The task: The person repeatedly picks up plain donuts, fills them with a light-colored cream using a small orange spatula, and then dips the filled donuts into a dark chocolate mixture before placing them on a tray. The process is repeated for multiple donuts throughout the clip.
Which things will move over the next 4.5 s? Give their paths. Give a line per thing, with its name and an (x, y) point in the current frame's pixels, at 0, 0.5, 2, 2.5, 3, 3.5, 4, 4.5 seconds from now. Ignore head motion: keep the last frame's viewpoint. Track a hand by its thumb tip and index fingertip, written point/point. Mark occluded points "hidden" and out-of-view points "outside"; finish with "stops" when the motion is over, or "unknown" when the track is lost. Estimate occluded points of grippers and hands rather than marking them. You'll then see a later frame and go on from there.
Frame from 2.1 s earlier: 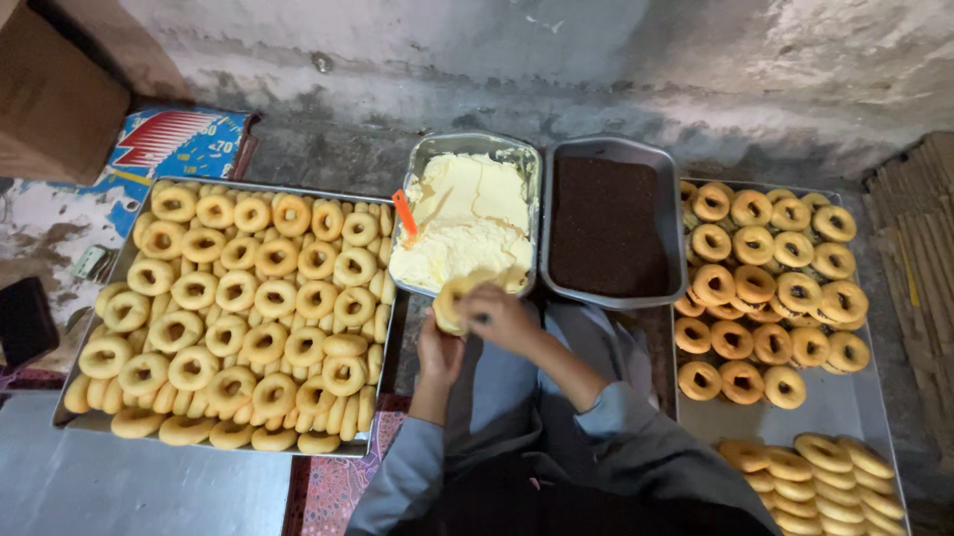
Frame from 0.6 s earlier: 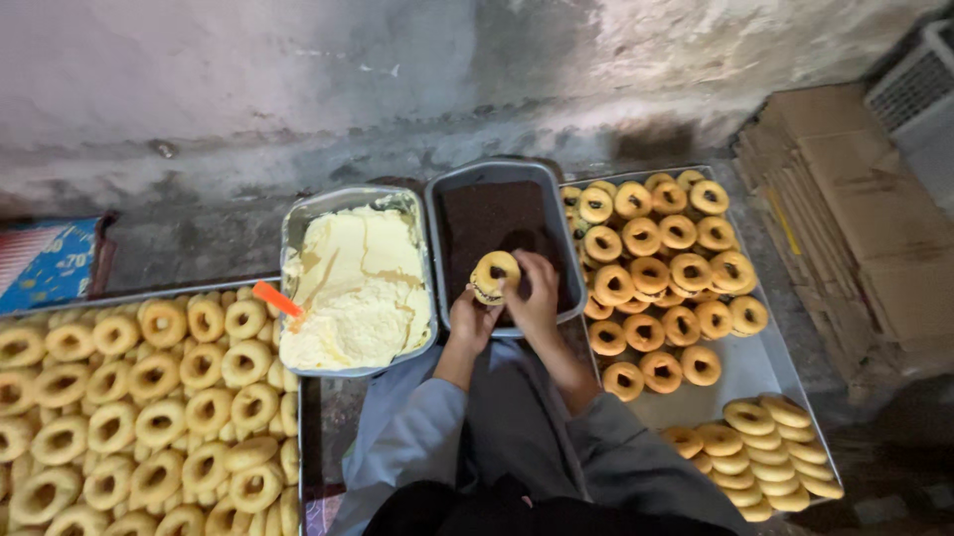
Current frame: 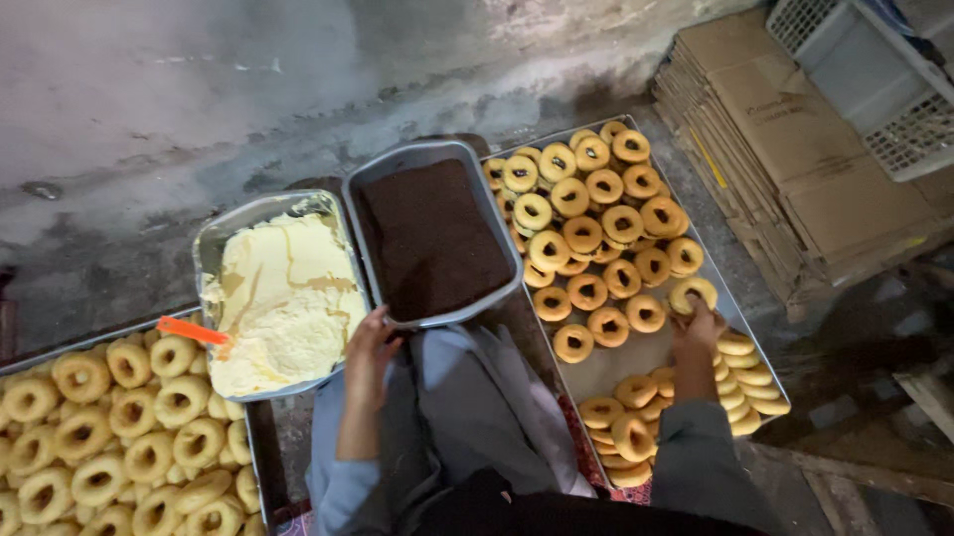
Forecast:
golden ring donut: (692, 295) (674, 299) (666, 308) stops
golden ring donut: hidden hidden hidden (391, 422) (278, 448) (263, 436) stops
golden ring donut: hidden hidden (646, 336) (408, 411) (281, 438) (245, 429) (249, 419) (264, 424)
left hand: (374, 323)/(383, 310) (339, 363)/(346, 350) (426, 388)/(438, 379) (364, 402)/(394, 385) (247, 447)/(268, 425) (230, 442)/(256, 410) stops
right hand: (690, 293)/(703, 295) (669, 292)/(670, 293) (628, 338)/(657, 316) (402, 413)/(400, 383) (289, 451)/(278, 432) (268, 447)/(247, 443) (271, 434)/(250, 432) (283, 443)/(264, 439)

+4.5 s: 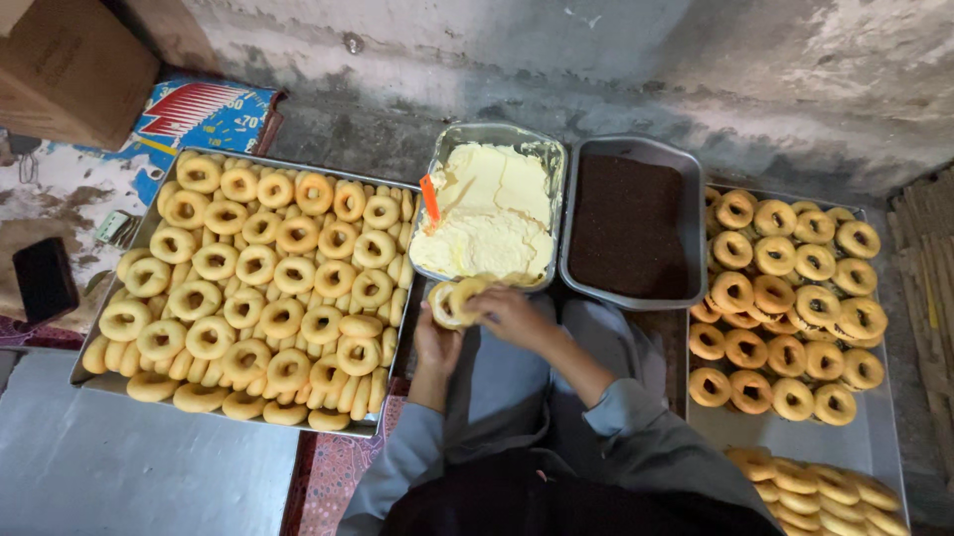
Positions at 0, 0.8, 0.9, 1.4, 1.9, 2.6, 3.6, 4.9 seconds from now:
golden ring donut: (444, 307) (495, 296) (520, 297) (609, 266) (629, 242) (871, 395) (885, 402) (874, 408)
golden ring donut: (471, 298) (525, 270) (584, 256) (664, 268) (619, 257) hidden hidden hidden
left hand: (422, 303)/(446, 288) (473, 295)/(492, 286) (499, 290)/(518, 284) (617, 263)/(608, 257) (601, 251)/(614, 245) (631, 276)/(608, 234) (598, 273)/(584, 248) (526, 325)/(533, 310)
right hand: (476, 321)/(467, 309) (529, 288)/(527, 275) (586, 265)/(586, 252) (682, 275)/(676, 260) (645, 254)/(648, 240) (888, 397)/(882, 391) (902, 399)/(914, 424) (530, 358)/(538, 328)

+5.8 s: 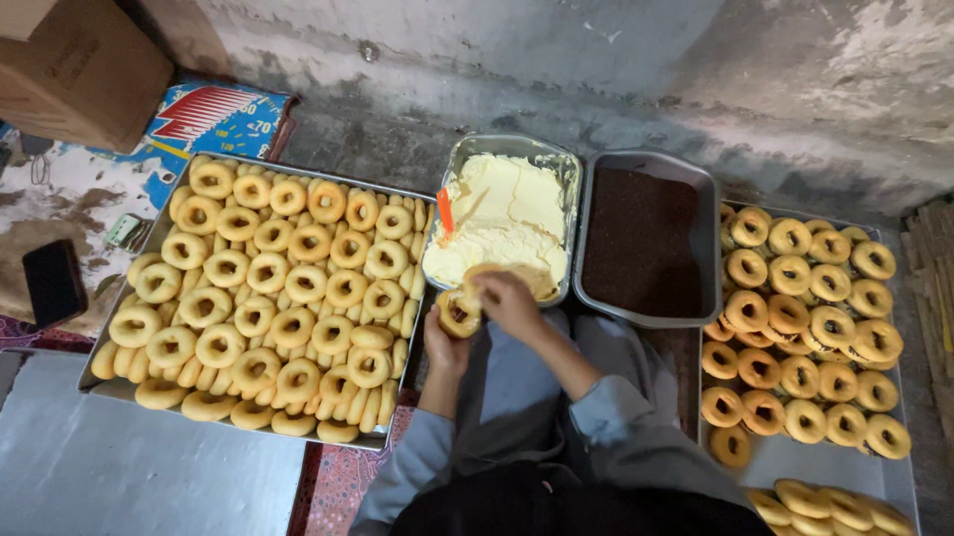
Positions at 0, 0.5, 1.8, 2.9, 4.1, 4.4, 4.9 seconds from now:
golden ring donut: (458, 313) (457, 314) (457, 317) (621, 268) (746, 357) stops
golden ring donut: (484, 283) (486, 276) (512, 277) (675, 288) hidden hidden hidden
golden ring donut: (730, 445) (730, 445) (730, 445) (730, 445) (730, 445) (730, 445) (736, 467)
left hand: (433, 308)/(453, 292) (430, 309)/(450, 295) (437, 315)/(455, 300) (623, 271)/(622, 272) (516, 355)/(518, 345) (547, 388)/(550, 372) (549, 399)/(554, 385)
right hand: (481, 297)/(475, 281) (484, 288)/(477, 275) (506, 292)/(497, 281) (691, 287)/(684, 273) (778, 370)/(787, 372) (743, 447)/(767, 462) (729, 461)/(747, 468)

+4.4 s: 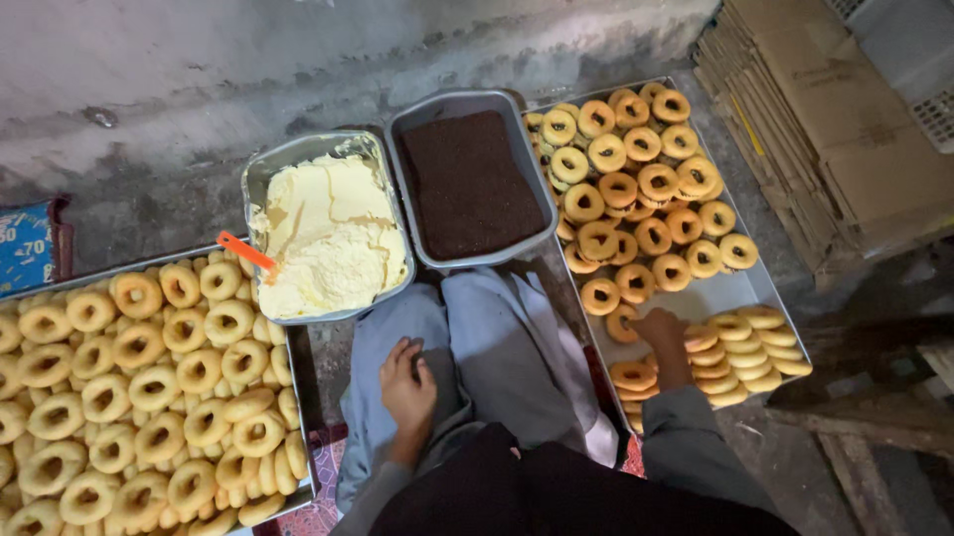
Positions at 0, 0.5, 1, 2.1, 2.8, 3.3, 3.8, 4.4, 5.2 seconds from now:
golden ring donut: (623, 323) (627, 335) (613, 377) (293, 317) (331, 260) (303, 313) (313, 289) (344, 296) (492, 218)
golden ring donut: hidden hidden hidden (253, 353) (267, 348) (274, 356) (277, 353) (315, 334) (438, 219)
left hand: (420, 362)/(416, 346) (421, 373)/(419, 358) (415, 369)/(412, 360) (268, 343)/(290, 317) (281, 346)/(293, 321) (288, 346)/(300, 322) (289, 351)/(302, 326) (321, 332)/(338, 309) (449, 240)/(446, 239)
right hand: (623, 317)/(648, 318) (615, 335)/(633, 333) (601, 366)/(609, 354) (302, 338)/(289, 327) (326, 282)/(311, 278) (312, 339)/(296, 331) (321, 322)/(309, 313) (358, 319)/(338, 304) (504, 215)/(500, 207)

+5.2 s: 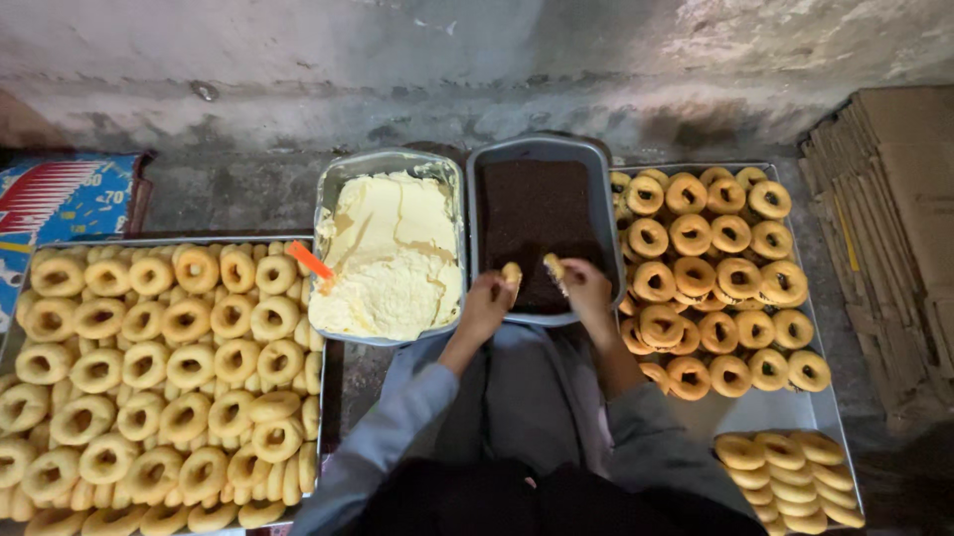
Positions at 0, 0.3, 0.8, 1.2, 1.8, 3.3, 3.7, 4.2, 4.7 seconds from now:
golden ring donut: (555, 270) (564, 274) (517, 272) (565, 274) hidden hidden hidden hidden hidden
golden ring donut: (510, 277) (523, 264) (522, 251) (577, 262) (707, 312) (698, 316) stops
golden ring donut: hidden hidden hidden hidden hidden (449, 411) (438, 406) (517, 417) (349, 377)
golden ring donut: hidden hidden hidden hidden hidden (472, 406) (450, 393) (531, 407) (378, 285)
left hand: (509, 288)/(506, 284) (517, 272)/(515, 269) (503, 264)/(517, 257) (529, 268)/(533, 262) (479, 310)/(479, 295) (431, 381)/(464, 370) (426, 376)/(460, 371) (508, 391)/(533, 385) (312, 381)/(343, 360)
right hand: (570, 272)/(567, 263) (591, 280)/(581, 264) (524, 278)/(518, 263) (594, 273)/(591, 265) (710, 314)/(717, 314) (469, 407)/(470, 378) (445, 459)/(438, 414) (532, 448)/(531, 413) (374, 313)/(365, 294)

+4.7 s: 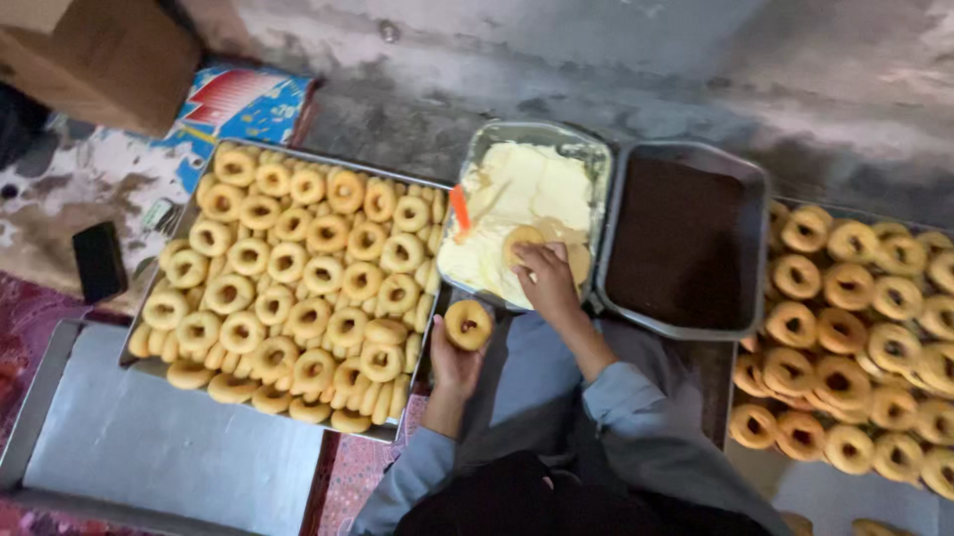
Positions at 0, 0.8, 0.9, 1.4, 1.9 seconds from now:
golden ring donut: (468, 325) (471, 308) (480, 305) (492, 308) (596, 306)
golden ring donut: (525, 247) (478, 290) (516, 251) (509, 287) (640, 281)
left hand: (437, 318)/(466, 307) (447, 295)/(477, 283) (449, 296)/(476, 284) (471, 299)/(498, 288) (575, 298)/(590, 294)
right hand: (513, 272)/(512, 252) (496, 306)/(486, 284) (505, 285)/(498, 266) (514, 306)/(510, 289) (635, 297)/(638, 279)

